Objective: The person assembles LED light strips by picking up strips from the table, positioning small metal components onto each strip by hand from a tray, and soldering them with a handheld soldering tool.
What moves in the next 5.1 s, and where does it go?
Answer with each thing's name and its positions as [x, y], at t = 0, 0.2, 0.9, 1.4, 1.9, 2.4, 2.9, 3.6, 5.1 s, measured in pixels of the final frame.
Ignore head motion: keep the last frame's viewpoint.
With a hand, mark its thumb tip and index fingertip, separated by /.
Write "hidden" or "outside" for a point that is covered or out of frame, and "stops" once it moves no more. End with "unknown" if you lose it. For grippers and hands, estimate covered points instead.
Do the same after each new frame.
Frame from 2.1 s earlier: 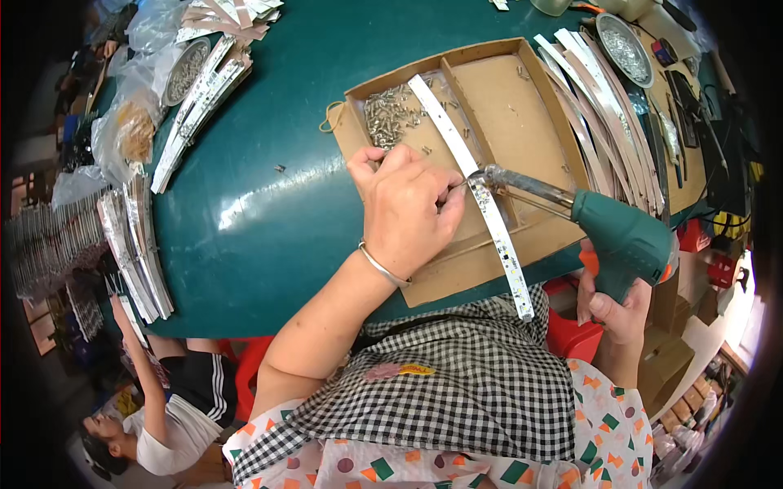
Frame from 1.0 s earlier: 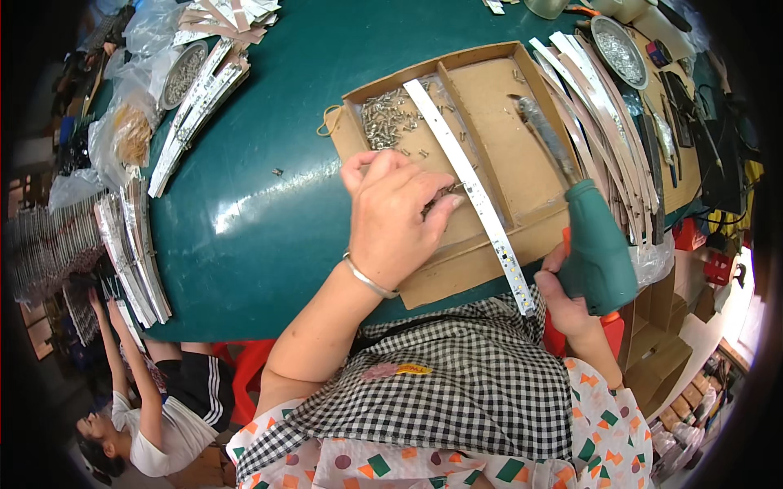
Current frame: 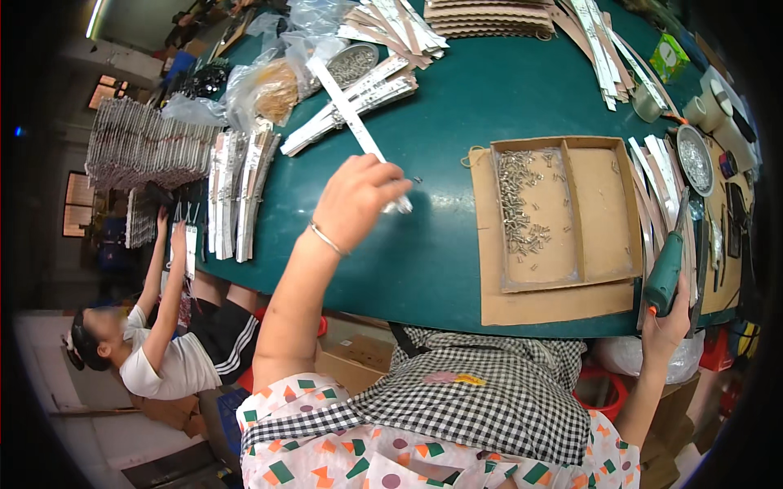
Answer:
green soldering gun: [666, 269] [667, 269] [656, 300] [654, 291] [635, 242] [627, 231] [598, 235] [611, 233] [647, 291]
white LED strip: [361, 132] [345, 134] stops
white LED strip: hidden hidden [585, 259] [553, 262] [552, 261] [552, 261] [552, 261] [552, 261] [547, 265]
small metal component: [417, 180] [417, 180] [420, 179] [545, 246] [586, 280] [581, 277] [561, 272] [569, 275] hidden
left hand: [385, 193]/[406, 184] [354, 190]/[372, 184] [416, 180]/[415, 173] [531, 247]/[539, 235] [579, 285]/[578, 274] [573, 282]/[571, 273] [557, 267]/[554, 261] [559, 287]/[566, 266] [527, 256]/[533, 253]
right hand: [657, 299]/[680, 270] [660, 300]/[680, 270] [595, 335]/[631, 296] [606, 314]/[628, 296] [585, 282]/[611, 249] [584, 275]/[608, 240] [559, 277]/[575, 257] [571, 277]/[585, 260] [601, 326]/[622, 298]

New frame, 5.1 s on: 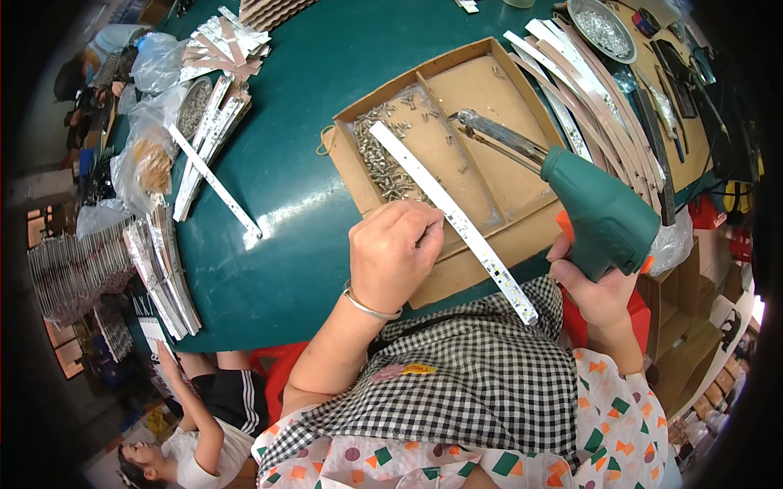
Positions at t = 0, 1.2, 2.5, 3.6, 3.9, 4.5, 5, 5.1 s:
green soldering gun: [597, 205] [597, 229] [602, 220] [628, 205] [607, 216] [699, 172] [703, 123] [702, 141]
right hand: [553, 265]/[566, 225] [580, 298]/[578, 250] [587, 295]/[580, 237] [607, 283]/[597, 222] [589, 293]/[586, 230] [675, 243]/[656, 176] [666, 143]/[676, 136] [663, 167]/[675, 153]

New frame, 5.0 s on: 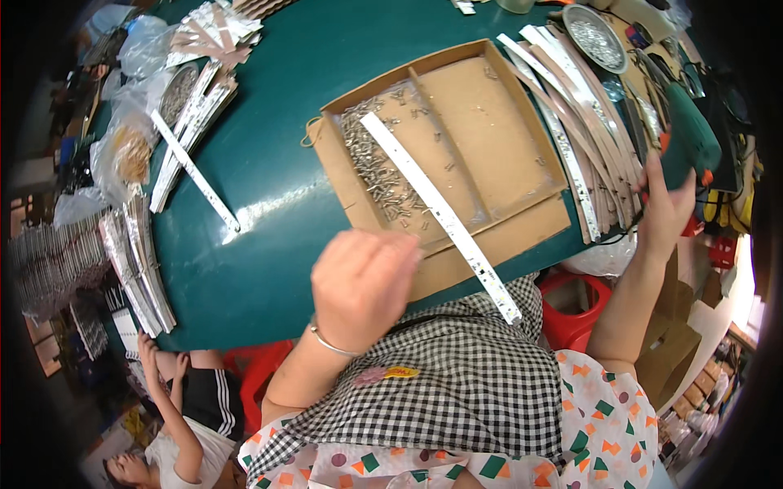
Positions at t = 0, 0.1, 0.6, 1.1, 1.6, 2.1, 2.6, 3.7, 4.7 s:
green soldering gun: [689, 132] [687, 149] [687, 196] [679, 189] [667, 190] [640, 174] [650, 167] [709, 215] [535, 199]
white LED strip: [445, 216] [445, 216] [439, 213] [248, 202] [196, 171] stops
white LED strip: hidden hidden hidden hidden hidden hidden hidden [638, 129] [456, 208]
left hand: [414, 255]/[415, 243] [441, 282]/[447, 268] [487, 297]/[503, 274] [332, 299]/[342, 270] [212, 240]/[221, 227] [240, 225]/[234, 212] [246, 224]/[239, 219] [422, 185]/[419, 180] [441, 214]/[436, 203]
right hand: [651, 150]/[660, 144] [646, 172]/[658, 160] [631, 235]/[658, 193] [629, 236]/[646, 187] [619, 235]/[639, 194] [616, 197]/[643, 178] [628, 194]/[650, 179] [641, 209]/[677, 186] [493, 249]/[512, 218]

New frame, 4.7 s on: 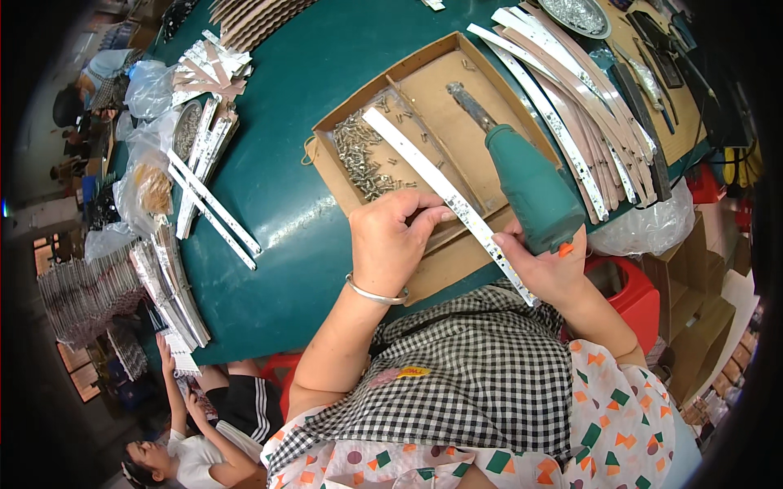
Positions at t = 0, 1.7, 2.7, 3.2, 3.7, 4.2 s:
green soldering gun: [533, 183] [604, 199] [670, 190] [615, 161] [589, 155] [649, 158]
white LED strip: [456, 203] [465, 203] [466, 201] [448, 199] [225, 188] [225, 197]
left hand: [442, 211]/[435, 201] [437, 203]/[438, 200] [432, 222]/[430, 207] [489, 309]/[502, 282] [263, 221]/[277, 203] [304, 222]/[306, 201]
right hand: [497, 239]/[513, 206] [585, 277]/[582, 227] [616, 250]/[629, 185] [607, 193]/[627, 156] [598, 190]/[611, 148] [606, 207]/[628, 179]

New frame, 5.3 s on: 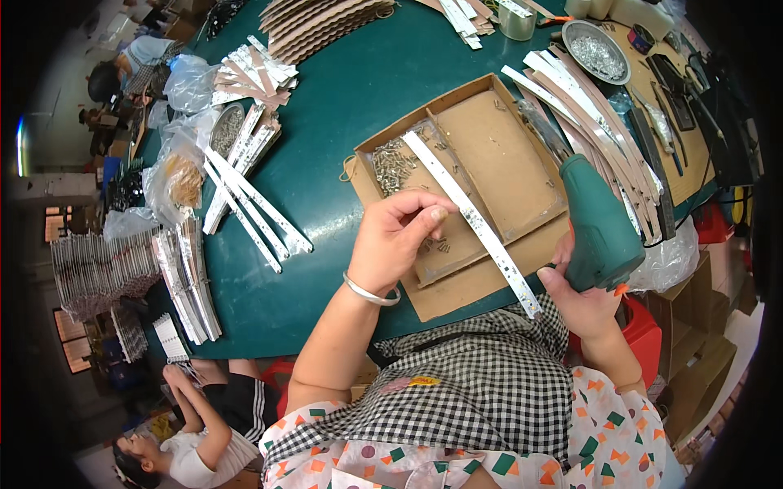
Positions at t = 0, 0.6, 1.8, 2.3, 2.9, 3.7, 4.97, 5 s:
green soldering gun: [599, 218] [539, 210] [604, 219] [615, 221] [619, 223] stops
left hand: [442, 215]/[441, 211] [491, 284]/[469, 263] unknown
right hand: [543, 276]/[565, 251] [502, 276]/[509, 242] [556, 269]/[569, 231] [564, 279]/[586, 218] [569, 284]/[586, 235] [570, 283]/[588, 225] stops

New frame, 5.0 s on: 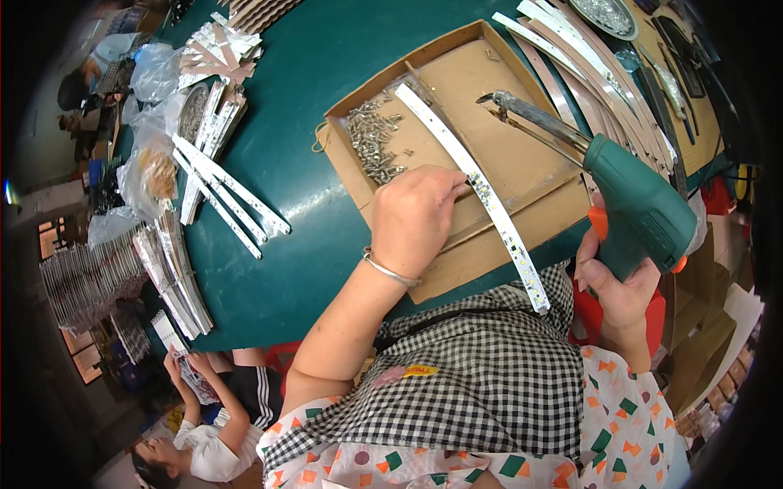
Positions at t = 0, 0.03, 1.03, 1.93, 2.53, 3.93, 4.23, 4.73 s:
green soldering gun: [637, 199] [639, 198] [567, 196] [648, 222] [640, 227] [645, 218] [637, 220] [648, 215]
right hand: [583, 264]/[605, 195] [584, 263]/[606, 194] [518, 244]/[532, 232] [589, 271]/[608, 204] [600, 296]/[607, 234] [610, 293]/[618, 222] [603, 293]/[610, 236] [593, 287]/[608, 210]

